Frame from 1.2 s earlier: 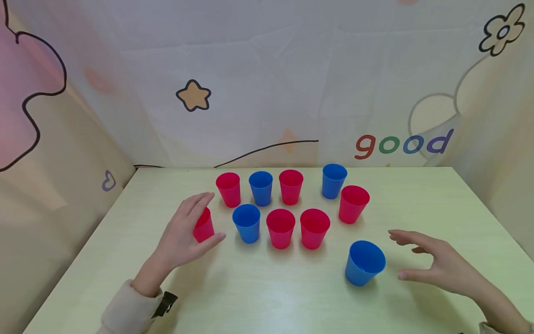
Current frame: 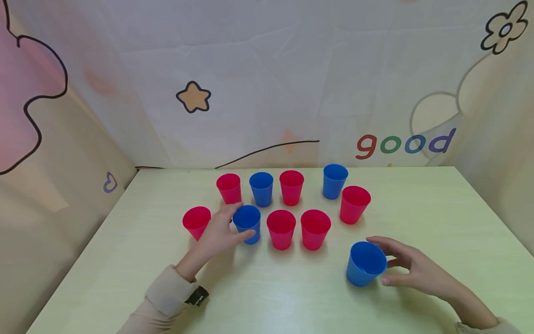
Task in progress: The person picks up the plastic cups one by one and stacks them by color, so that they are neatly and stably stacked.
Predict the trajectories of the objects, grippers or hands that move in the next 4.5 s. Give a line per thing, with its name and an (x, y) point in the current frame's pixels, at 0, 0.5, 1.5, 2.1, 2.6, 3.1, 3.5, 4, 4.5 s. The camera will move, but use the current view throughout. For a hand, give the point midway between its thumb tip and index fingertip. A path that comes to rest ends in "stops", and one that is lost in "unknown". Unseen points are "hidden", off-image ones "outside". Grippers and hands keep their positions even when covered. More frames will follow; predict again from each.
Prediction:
blue plastic cup: (248, 224) (248, 224) (243, 212) (258, 212) (281, 218) (307, 225) (327, 228) (344, 236) (357, 240)
left hand: (253, 213) (253, 214) (250, 206) (264, 205) (284, 210) (308, 217) (327, 220) (344, 226) (355, 230)

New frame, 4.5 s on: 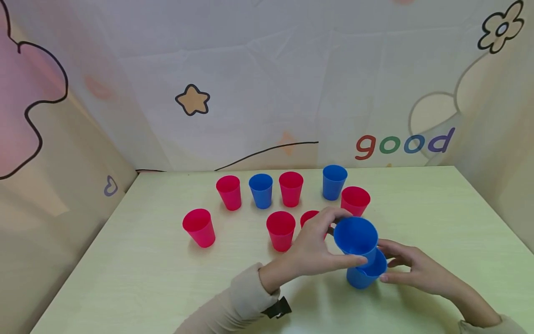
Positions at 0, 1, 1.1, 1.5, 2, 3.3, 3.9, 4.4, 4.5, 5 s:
blue plastic cup: (356, 240) (367, 251) (368, 252) (370, 255) stops
left hand: (355, 231) (365, 243) (366, 243) (366, 244) (365, 247) (349, 244) (319, 237) (292, 214) (288, 209) (274, 191)

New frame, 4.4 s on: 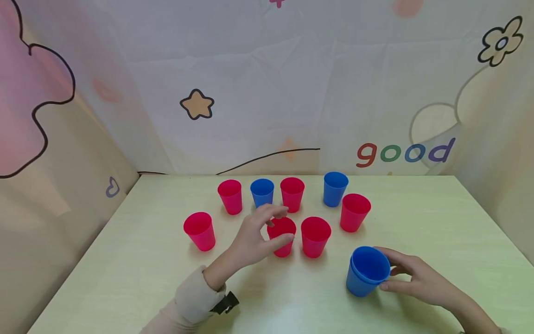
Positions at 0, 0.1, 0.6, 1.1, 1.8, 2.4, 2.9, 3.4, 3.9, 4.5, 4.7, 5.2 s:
left hand: (292, 220) (289, 214) (275, 196) (267, 185) (265, 186) (266, 190) (267, 189) (266, 188) stops

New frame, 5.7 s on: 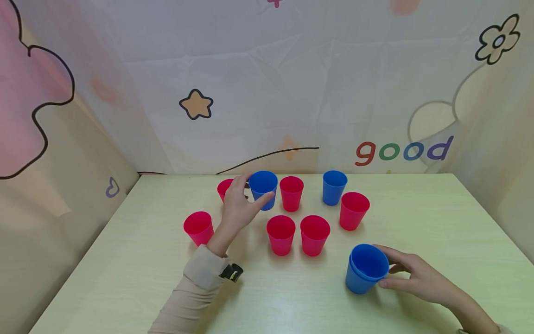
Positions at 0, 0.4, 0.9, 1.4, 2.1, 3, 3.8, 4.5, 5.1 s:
blue plastic cup: (264, 189) (266, 189) (270, 189) (279, 190) (292, 197) (321, 213) (348, 226) (369, 236) (374, 244)
left hand: (266, 183) (269, 182) (273, 182) (280, 184) (293, 191) (320, 207) (345, 219) (362, 228) (367, 234)

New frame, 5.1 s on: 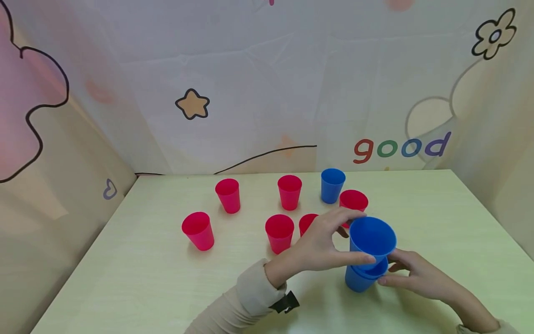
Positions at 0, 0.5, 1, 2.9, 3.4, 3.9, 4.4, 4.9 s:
blue plastic cup: (372, 241) (371, 244) (370, 250) (371, 256) stops
left hand: (365, 232) (364, 235) (363, 241) (317, 198) (308, 188) (309, 181) (315, 174) (321, 171)

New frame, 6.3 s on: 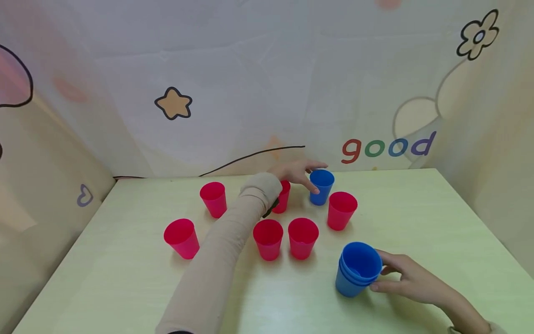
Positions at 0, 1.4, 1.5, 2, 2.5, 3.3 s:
blue plastic cup: (321, 187) (322, 186) (321, 185) (318, 181) (312, 180) (310, 187)
left hand: (322, 179) (322, 178) (322, 177) (318, 173) (312, 173) (309, 178)

